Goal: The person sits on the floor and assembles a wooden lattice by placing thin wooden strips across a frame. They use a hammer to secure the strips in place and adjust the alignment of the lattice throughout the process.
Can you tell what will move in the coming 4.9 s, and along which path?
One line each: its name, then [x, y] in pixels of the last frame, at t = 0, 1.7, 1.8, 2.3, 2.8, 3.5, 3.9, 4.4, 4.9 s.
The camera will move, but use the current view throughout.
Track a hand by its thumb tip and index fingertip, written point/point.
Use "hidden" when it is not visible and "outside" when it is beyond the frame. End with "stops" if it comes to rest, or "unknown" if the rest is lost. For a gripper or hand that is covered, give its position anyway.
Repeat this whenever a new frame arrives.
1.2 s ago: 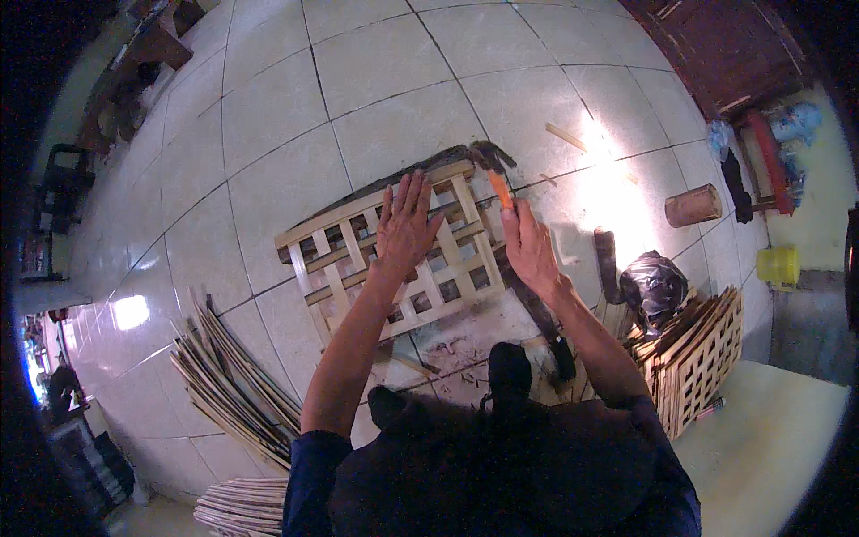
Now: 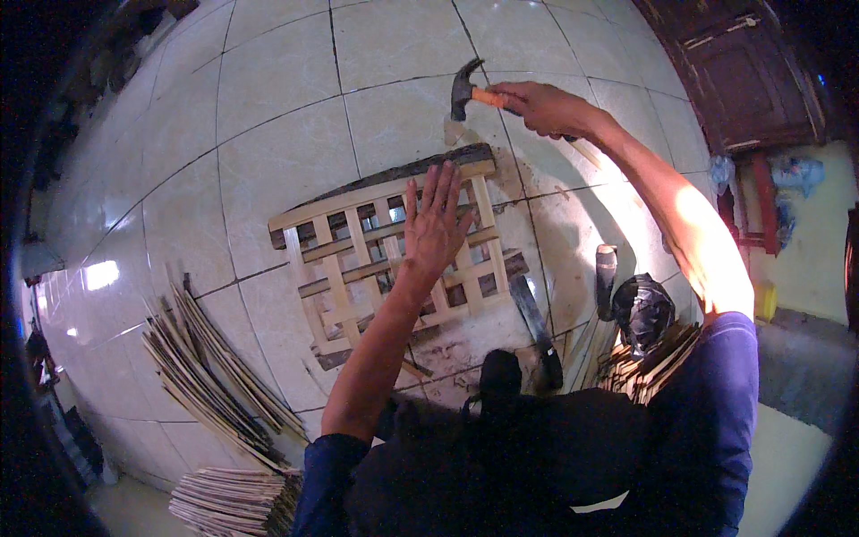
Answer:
claw hammer with orange handle: [505, 102] [543, 125] [553, 155] [556, 195] [495, 139] [481, 116] [494, 127] [525, 124] [524, 165]
woven bamboo lattice panel: [393, 258] [392, 257] [392, 253] [405, 265] stops
left hand: [472, 214]/[456, 173] [472, 210]/[456, 169] [461, 195]/[444, 154] [430, 191]/[416, 168] [435, 193]/[424, 174] stops
right hand: [507, 107]/[492, 105] [551, 125]/[539, 113] [557, 156]/[551, 139] [557, 206]/[556, 196] [501, 145]/[486, 126] [487, 133]/[468, 126] [497, 127]/[480, 115] [528, 133]/[531, 110] [521, 169]/[510, 171]

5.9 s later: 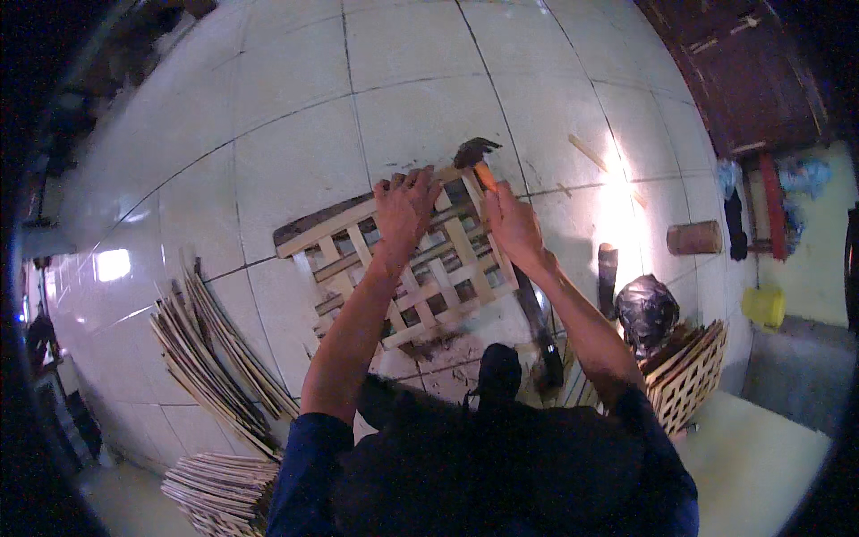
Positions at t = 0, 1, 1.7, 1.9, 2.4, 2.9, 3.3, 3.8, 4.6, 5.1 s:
claw hammer with orange handle: [491, 187] [453, 198] [439, 201] [429, 207] [412, 235] [394, 217] [394, 235] [362, 226] [330, 246] [339, 228]
left hand: [439, 185]/[427, 161] [397, 237]/[379, 201] unknown
right hand: [489, 194]/[496, 194] [447, 200]/[438, 221] [426, 214]/[437, 209] [426, 222]/[438, 217] [409, 238]/[412, 248] [385, 225]/[390, 229] [380, 241]/[388, 234] [363, 233]/[380, 232] [328, 241]/[330, 258] [332, 233]/[337, 251]

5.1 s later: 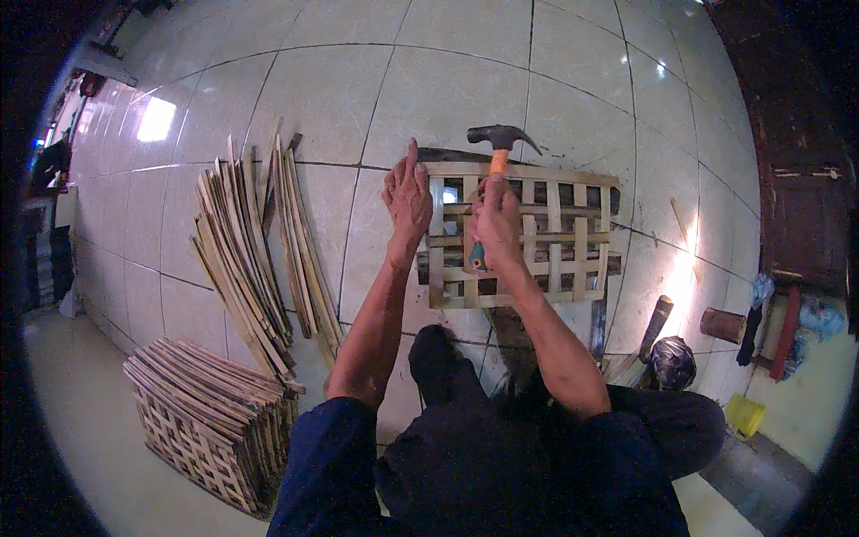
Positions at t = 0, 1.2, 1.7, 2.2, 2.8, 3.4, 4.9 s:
claw hammer with orange handle: [495, 179] [479, 172] [475, 179] [460, 173] [658, 237] [640, 302] [640, 302]
woven bamboo lattice panel: [518, 238] [518, 234] [521, 232] [519, 232] [506, 230] [511, 229] [472, 138]
left hand: [422, 169]/[411, 145] [433, 194]/[433, 211] [438, 191]/[437, 210] [436, 188]/[435, 209] [420, 194]/[411, 196] [424, 186]/[431, 196] [409, 178]/[417, 158]
right hand: [487, 179]/[472, 198] [474, 180]/[479, 189] [467, 186]/[477, 193] [457, 186]/[470, 188] [657, 249]/[665, 248] [602, 283]/[605, 286] [565, 195]/[588, 165]

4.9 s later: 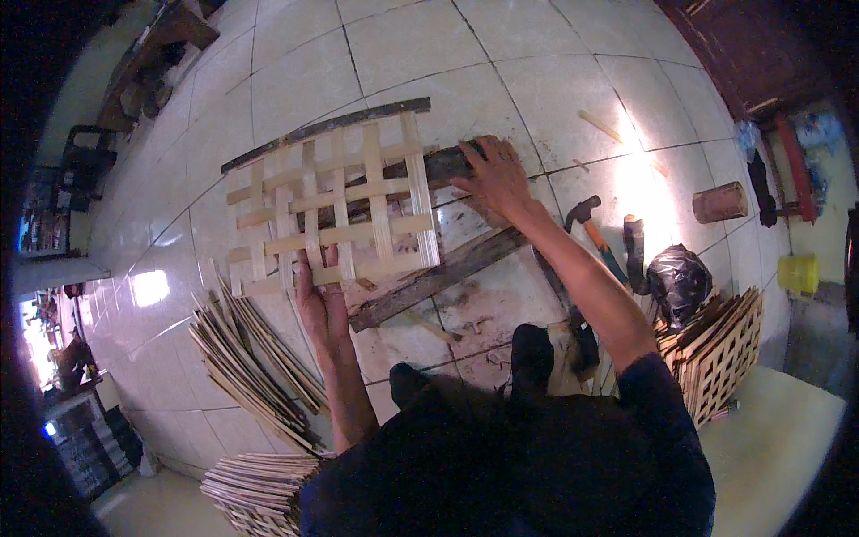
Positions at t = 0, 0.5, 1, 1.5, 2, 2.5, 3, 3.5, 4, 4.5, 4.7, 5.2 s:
woven bamboo lattice panel: [329, 201] [348, 189] [336, 203] [410, 234] [423, 229] [424, 224] [420, 229] stops
long dark wooden batten: [440, 277] [456, 284] [446, 294] stops
left hand: [298, 266]/[302, 243] [325, 247]/[329, 223] [313, 260]/[314, 239] [418, 286]/[416, 271] [433, 303]/[449, 308] [339, 282]/[345, 278] [339, 287]/[342, 281] [366, 302]/[337, 274] [463, 238]/[453, 189] [476, 254]/[463, 193] stops
right hand: [454, 186]/[459, 145] [471, 273]/[473, 243] [437, 243]/[433, 232] [529, 236]/[533, 226] [512, 217]/[523, 202] [514, 211]/[520, 203] [544, 235]/[544, 215] [532, 255]/[539, 223] [545, 240]/[550, 205] [506, 242]/[490, 189] [510, 244]/[487, 196] [516, 245]/[493, 208]

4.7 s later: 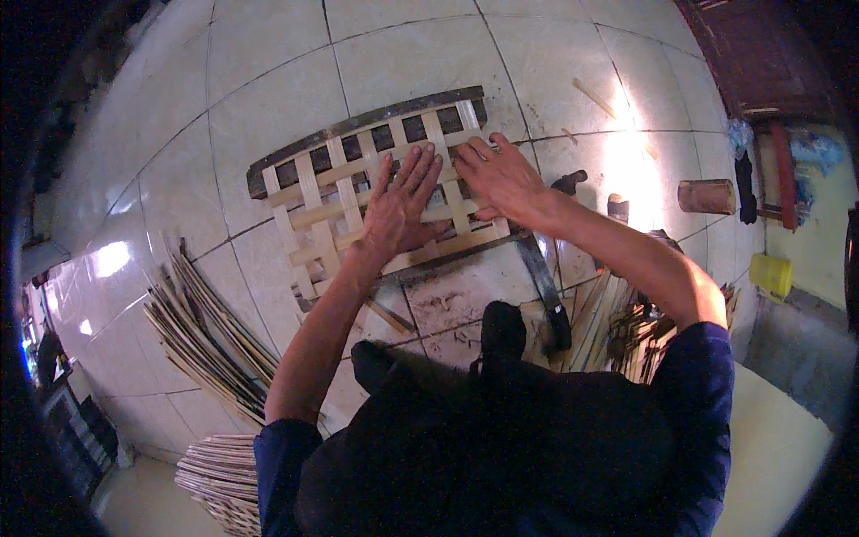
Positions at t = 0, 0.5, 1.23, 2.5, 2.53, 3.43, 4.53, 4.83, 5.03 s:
thin bamboo strip: hidden hidden hidden [404, 286] [405, 283] [413, 260] [399, 256] stops
left hand: [442, 222]/[437, 158] [446, 223]/[440, 162] [361, 239]/[332, 213] [378, 324]/[373, 303] [369, 311]/[361, 289] [293, 236]/[288, 224] [298, 216]/[288, 201] [290, 236]/[280, 220] [313, 291]/[285, 259]
right hand: [484, 215]/[462, 160] [490, 216]/[468, 173] [502, 194]/[492, 155] [485, 241]/[474, 246] [490, 242]/[479, 248] [501, 235]/[488, 235] [502, 192]/[512, 189] [503, 191]/[513, 188] [512, 199]/[521, 180]

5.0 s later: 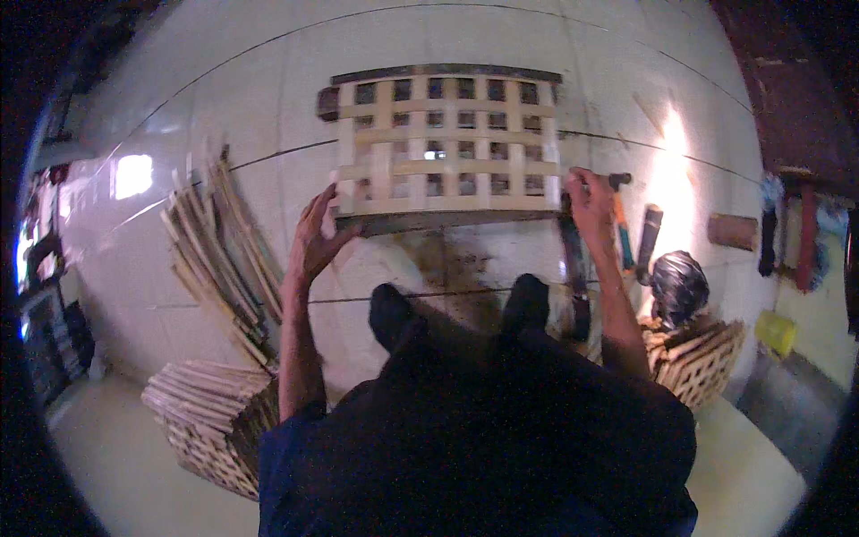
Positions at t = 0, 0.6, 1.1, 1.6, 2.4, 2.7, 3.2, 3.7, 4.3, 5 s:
left hand: [351, 222]/[332, 185] [352, 239]/[339, 201] [345, 181]/[343, 173] [350, 182]/[353, 176] [370, 239]/[333, 181] [364, 229]/[331, 180] [354, 181]/[356, 175] [359, 182]/[362, 181] [355, 180]/[358, 183] [349, 183]/[352, 185]
right hand: [563, 183]/[573, 170] [560, 217]/[568, 180] [555, 166]/[562, 161] [548, 156]/[554, 154] [560, 221]/[568, 184] [562, 212]/[570, 181] [557, 172]/[561, 169] [562, 174]/[567, 170] [565, 174]/[566, 170] [553, 173]/[557, 173]

